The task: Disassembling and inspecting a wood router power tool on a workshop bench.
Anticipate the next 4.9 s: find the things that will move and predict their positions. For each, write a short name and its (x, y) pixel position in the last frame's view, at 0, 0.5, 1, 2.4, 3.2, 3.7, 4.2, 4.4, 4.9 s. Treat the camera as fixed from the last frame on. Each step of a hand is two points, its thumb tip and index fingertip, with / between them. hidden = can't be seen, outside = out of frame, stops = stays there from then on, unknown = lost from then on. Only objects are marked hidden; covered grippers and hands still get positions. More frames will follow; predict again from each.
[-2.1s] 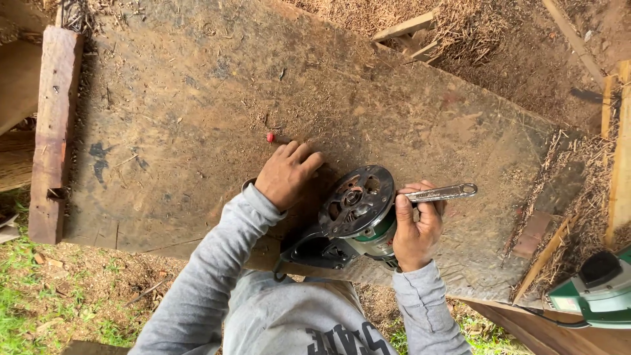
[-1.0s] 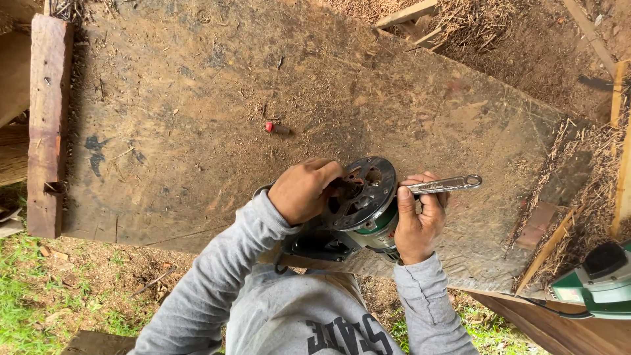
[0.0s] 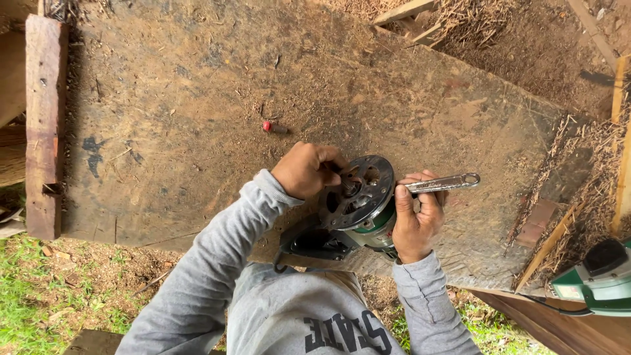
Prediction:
small dark metal router bit: (347, 174) (319, 164) (352, 183) hidden (330, 168) (344, 181) stops
left hand: (335, 184)/(345, 169) (320, 169)/(320, 156) (344, 195)/(350, 181) (320, 179)/(319, 164) (325, 175)/(323, 160) (336, 190)/(331, 171) (334, 191)/(339, 169) (342, 184)/(342, 169) (342, 180)/(338, 171)

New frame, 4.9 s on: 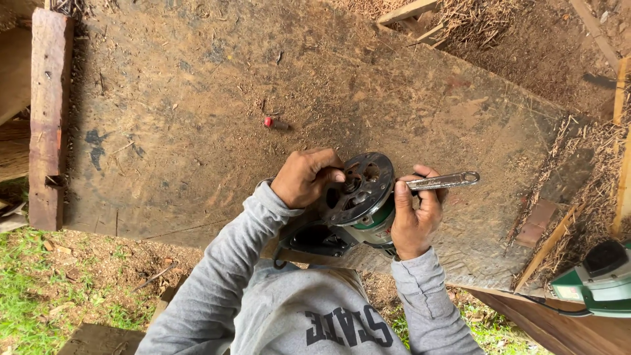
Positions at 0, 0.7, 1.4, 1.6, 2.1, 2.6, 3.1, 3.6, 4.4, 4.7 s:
green and silver wood router with round black base: (359, 207) (360, 203) (351, 221) (346, 224) (349, 223) (359, 217) (352, 220) stops
silver adjustable wrench: (439, 181) (441, 177) (451, 177) stops
black open-end wrench: hidden hidden (237, 223) (229, 229) (241, 229) (242, 228) (246, 225) (254, 218) (247, 215) (253, 218)
left hand: (344, 179)/(340, 170) (347, 176)/(343, 168) (267, 207)/(255, 192) (259, 218)/(246, 212) (269, 213)/(261, 201) (288, 205)/(281, 187) (304, 184)/(307, 166) (306, 182)/(313, 163) stops
right hand: (400, 184)/(402, 182) (403, 183)/(404, 181) (364, 236)/(354, 192) (361, 228)/(353, 192) (359, 231)/(353, 183) (355, 191)/(357, 182) (349, 203)/(355, 186) (343, 235)/(350, 186) stops

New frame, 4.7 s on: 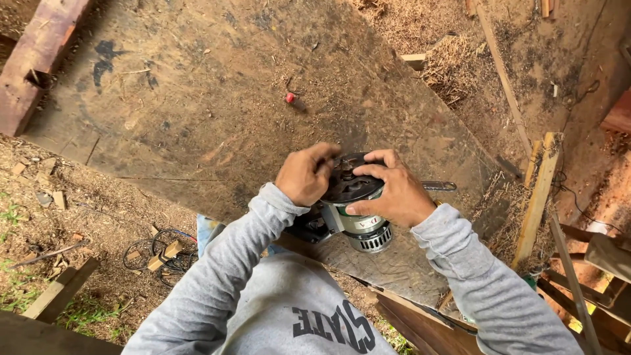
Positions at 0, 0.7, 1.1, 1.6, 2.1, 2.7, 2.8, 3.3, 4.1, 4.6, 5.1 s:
silver adjustable wrench: (436, 185) (436, 185) (436, 185) (436, 185) (436, 185) (436, 185) (436, 185) (436, 185) (436, 185) (436, 185) (409, 190)
black open-end wrench: (332, 160) (335, 163) (336, 161) (339, 160) (342, 162) (340, 162) (327, 152) (337, 165) (338, 168) (315, 139) (304, 205)
left hand: (328, 163)/(338, 149) (331, 168)/(339, 155) (330, 159)/(337, 145) (332, 166)/(343, 155) (330, 156)/(336, 139) (332, 168)/(342, 153) (327, 156)/(334, 140) (327, 165)/(337, 150) (325, 167)/(337, 151) (308, 155)/(309, 128) (278, 223)/(284, 204)
right hand: (352, 214)/(359, 176) (351, 214)/(358, 175) (352, 213)/(359, 174) (351, 212)/(359, 174) (352, 213)/(359, 175) (352, 213)/(359, 174) (351, 213)/(359, 175) (350, 214)/(357, 177) (351, 215)/(356, 179) (349, 221)/(362, 175) (423, 209)/(424, 197)

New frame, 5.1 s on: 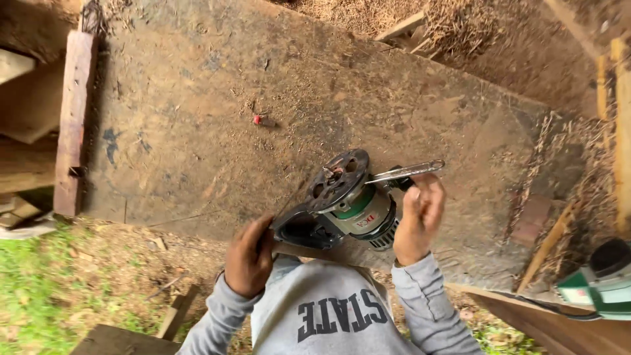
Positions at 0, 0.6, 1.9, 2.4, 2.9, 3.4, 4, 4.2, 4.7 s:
green and silver wood router with round black base: (349, 204) (351, 191) (345, 200) (363, 207) (354, 217) (354, 214) (357, 226) (349, 216) (351, 218)
silver adjustable wrench: (405, 172) (387, 209) (392, 188) (396, 188) (405, 179) (389, 190) (405, 185) (405, 176) (407, 174)
black open-end wrench: (292, 212) (299, 206) (322, 195) (341, 180) (359, 166) (375, 153) (393, 145) (398, 143) hidden
left hand: (269, 234)/(270, 216) (278, 239)/(282, 219) (310, 217)/(309, 207) (356, 191)/(359, 180) (401, 176)/(378, 163) (376, 165)/(360, 162) (398, 169)/(379, 171) (401, 144)/(380, 152) (402, 150)/(383, 162)
right hand: (421, 191)/(430, 174) (385, 220)/(393, 200) (384, 192)/(381, 179) (388, 196)/(383, 181) (394, 186)/(388, 172) (379, 196)/(379, 182) (389, 192)/(385, 179) (391, 186)/(392, 170) (388, 183)/(392, 167)

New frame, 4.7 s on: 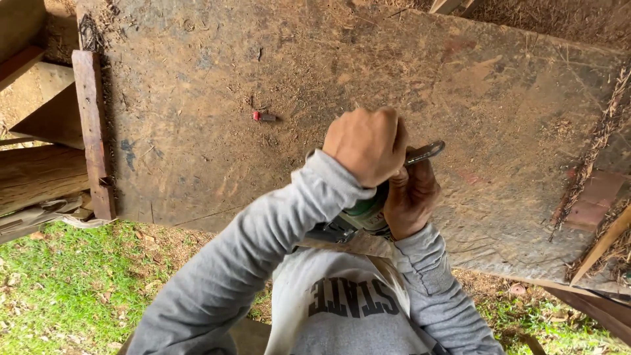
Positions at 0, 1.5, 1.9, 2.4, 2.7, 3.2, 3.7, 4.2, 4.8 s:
green and silver wood router with round black base: (357, 209) (361, 209) (364, 219) (360, 204) (363, 212) (335, 187) (322, 174) (332, 180) (338, 184)
silver adjustable wrench: (418, 155) (429, 145) (428, 149) (423, 152) (426, 152) (379, 213) (382, 180) (403, 150) (408, 150)
black open-end wrench: hidden hidden hidden (401, 135) (408, 130) (272, 150) (248, 196) (267, 203) (259, 165)
left hand: (405, 130)/(384, 145) (416, 124)/(391, 136) (417, 139)/(396, 149) (428, 137)/(389, 142) (422, 123)/(391, 136) (239, 133)/(260, 145) (231, 214)/(228, 207) (253, 212)/(249, 210) (273, 186)/(272, 184)
right hand: (397, 167)/(403, 146) (406, 157)/(409, 139) (402, 161)/(413, 135) (399, 159)/(403, 144) (402, 159)/(404, 141) (364, 204)/(370, 187) (361, 192)/(366, 175) (398, 151)/(407, 132) (402, 152)/(405, 139)

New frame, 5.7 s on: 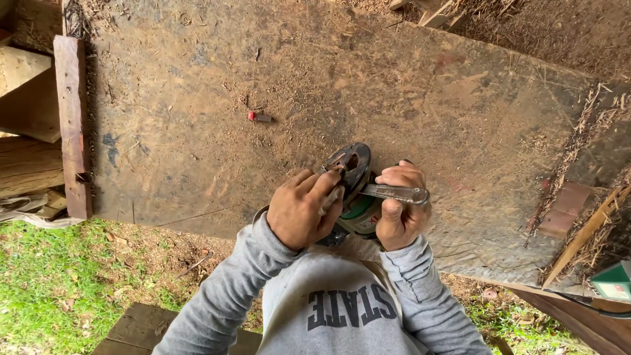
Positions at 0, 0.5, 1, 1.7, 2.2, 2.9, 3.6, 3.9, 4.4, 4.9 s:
green and silver wood router with round black base: (354, 200) (359, 191) (357, 218) (342, 219) (343, 221) (349, 229) (348, 224) (351, 216) (344, 197) (337, 198)
silver adjustable wrench: (395, 192) (402, 177) (421, 161) (385, 191) (390, 190) (414, 189) (399, 196) (392, 199) (385, 197) (393, 220)
black open-end wrench: (332, 195) (371, 198) (393, 151) (353, 171) (365, 174) (374, 186) hidden hidden hidden (340, 122)
left hand: (337, 196)/(337, 176) (372, 192)/(361, 176) (386, 168)/(371, 153) (354, 174)/(344, 156) (369, 186)/(360, 164) (393, 199)/(384, 181) (413, 125)/(390, 154) (437, 116)/(408, 141) (397, 87)/(378, 107) (361, 105)/(346, 84)
right hand: (385, 206)/(384, 179) (387, 184)/(389, 165) (402, 168)/(404, 157) (361, 200)/(373, 181) (359, 202)/(371, 179) (418, 196)/(403, 182) (420, 222)/(393, 228) (416, 235)/(391, 239) (419, 242)/(394, 241) (403, 248)/(391, 243)

